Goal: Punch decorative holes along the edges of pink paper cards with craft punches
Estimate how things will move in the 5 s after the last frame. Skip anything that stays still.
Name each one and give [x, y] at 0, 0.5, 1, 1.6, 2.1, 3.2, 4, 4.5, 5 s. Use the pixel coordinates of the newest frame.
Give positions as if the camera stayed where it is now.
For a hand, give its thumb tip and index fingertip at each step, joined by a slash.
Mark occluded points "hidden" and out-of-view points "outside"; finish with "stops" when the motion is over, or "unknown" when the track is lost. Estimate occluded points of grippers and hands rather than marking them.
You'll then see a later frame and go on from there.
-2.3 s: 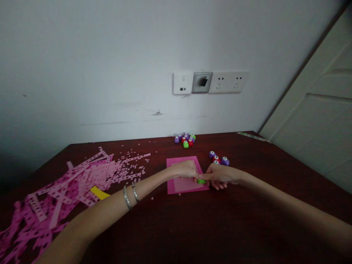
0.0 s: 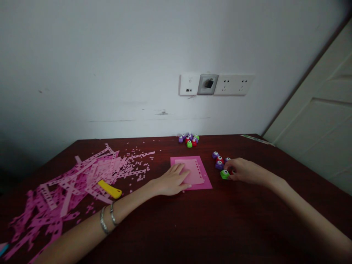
purple craft punch: [181, 139] [181, 139] [181, 139] [181, 139] [181, 140] [189, 151] [189, 161] stops
left hand: [191, 187]/[190, 171] [191, 184]/[190, 168] [187, 177]/[187, 167] [178, 142]/[177, 137] [182, 143]/[181, 141] [190, 156]/[187, 151] [192, 167]/[187, 162] [192, 165]/[187, 162] [194, 168]/[189, 161]
right hand: [231, 177]/[227, 174] [210, 167]/[209, 171] [197, 156]/[197, 161] [197, 158]/[197, 163] [197, 158]/[197, 163] [197, 159]/[197, 163] [197, 157]/[195, 160] [189, 163]/[191, 165] [190, 163]/[192, 166]

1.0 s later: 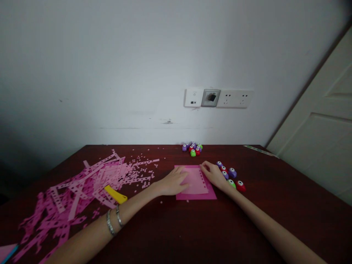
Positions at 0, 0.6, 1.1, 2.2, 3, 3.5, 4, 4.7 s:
purple craft punch: [185, 147] [185, 147] [185, 148] [194, 160] [194, 169] [195, 169] [196, 170] [214, 181]
left hand: [191, 186]/[191, 176] [182, 150]/[181, 145] [186, 151]/[184, 150] [194, 165]/[192, 160] [196, 176]/[192, 171] [197, 174]/[191, 170] [199, 177]/[193, 170] [181, 171]/[181, 169]
right hand: [201, 165]/[201, 170] [201, 167]/[200, 172] [201, 167]/[201, 172] [201, 168]/[201, 173] [201, 166]/[199, 169] [194, 172]/[195, 174] [194, 172]/[196, 175] [215, 187]/[215, 185]

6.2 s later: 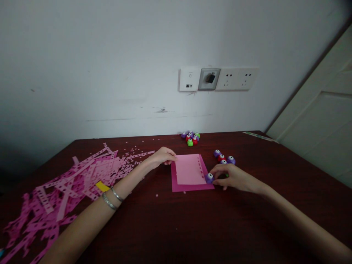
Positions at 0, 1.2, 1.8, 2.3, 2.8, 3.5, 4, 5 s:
light pink paper card: [190, 170] [190, 169] [190, 169] [190, 169] [190, 173] [193, 173] [192, 175] [191, 179]
left hand: [178, 160]/[177, 160] [177, 160]/[177, 160] [178, 160]/[176, 160] [178, 161]/[177, 161] [182, 160]/[179, 154] [194, 178]/[195, 166] unknown

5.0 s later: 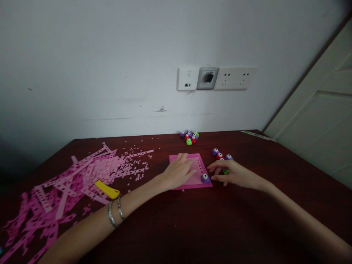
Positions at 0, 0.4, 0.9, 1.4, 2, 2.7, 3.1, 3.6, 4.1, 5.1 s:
purple craft punch: [205, 177] [205, 177] [206, 180] [207, 181] [206, 180] [205, 178] [205, 178] [206, 178] [220, 175] [242, 182]
left hand: [196, 169]/[193, 163] [210, 176]/[202, 180] [210, 179]/[202, 182] [209, 182]/[201, 184] [209, 178]/[198, 179] [204, 172]/[194, 177] [195, 171]/[193, 173] [188, 180]/[191, 168] [187, 178]/[190, 169] [188, 171]/[184, 162]
right hand: [212, 178]/[208, 172] [208, 171]/[216, 181] [203, 173]/[213, 185] [203, 176]/[211, 186] [203, 177]/[215, 183] [204, 174]/[216, 185] [209, 182]/[207, 176] [209, 181]/[207, 178] [220, 177]/[223, 175] [205, 157]/[204, 158]

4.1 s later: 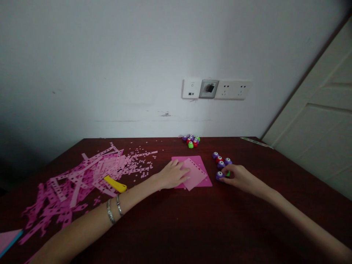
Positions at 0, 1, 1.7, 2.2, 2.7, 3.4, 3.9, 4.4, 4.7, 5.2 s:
purple craft punch: [219, 176] [240, 182] stops
green craft punch: [191, 145] [191, 145] [190, 144] [191, 146] [198, 151] [204, 158] [201, 161] stops
left hand: [189, 178]/[191, 170] [190, 171]/[186, 163] [173, 151]/[176, 153] [176, 159]/[179, 160] [181, 167]/[179, 161] [181, 159]/[181, 160] [182, 160]/[182, 161] stops
right hand: [220, 178]/[223, 177] [206, 159]/[205, 160] [189, 146]/[194, 144] [191, 147]/[194, 149] [198, 155]/[199, 153] [205, 162]/[203, 160] [203, 164]/[198, 161] stops

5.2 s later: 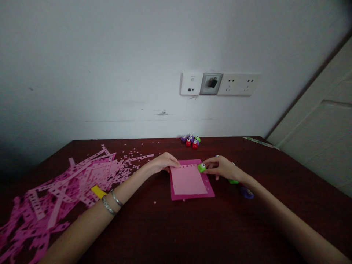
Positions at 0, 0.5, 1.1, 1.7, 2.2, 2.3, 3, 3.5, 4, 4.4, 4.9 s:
light pink paper card: [188, 180] [188, 181] [189, 180] [191, 183] [191, 186] [191, 186] [193, 185] [194, 185] [190, 187] stops
left hand: [181, 167]/[182, 167] [181, 167]/[182, 167] [182, 167]/[182, 167] [184, 168]/[184, 169] [189, 171]/[188, 166] [192, 177]/[192, 169] [198, 193]/[193, 172] [201, 194]/[194, 172] [198, 170]/[192, 164] [200, 169]/[192, 173] [204, 174]/[195, 177]
right hand: [204, 172]/[199, 167] [204, 172]/[200, 168] [204, 172]/[201, 167] [203, 174]/[199, 170] [202, 176]/[202, 174] [202, 177]/[202, 174] [203, 176]/[201, 173] [203, 176]/[201, 172] [207, 171]/[204, 165] [203, 168]/[210, 177] [199, 170]/[207, 178]

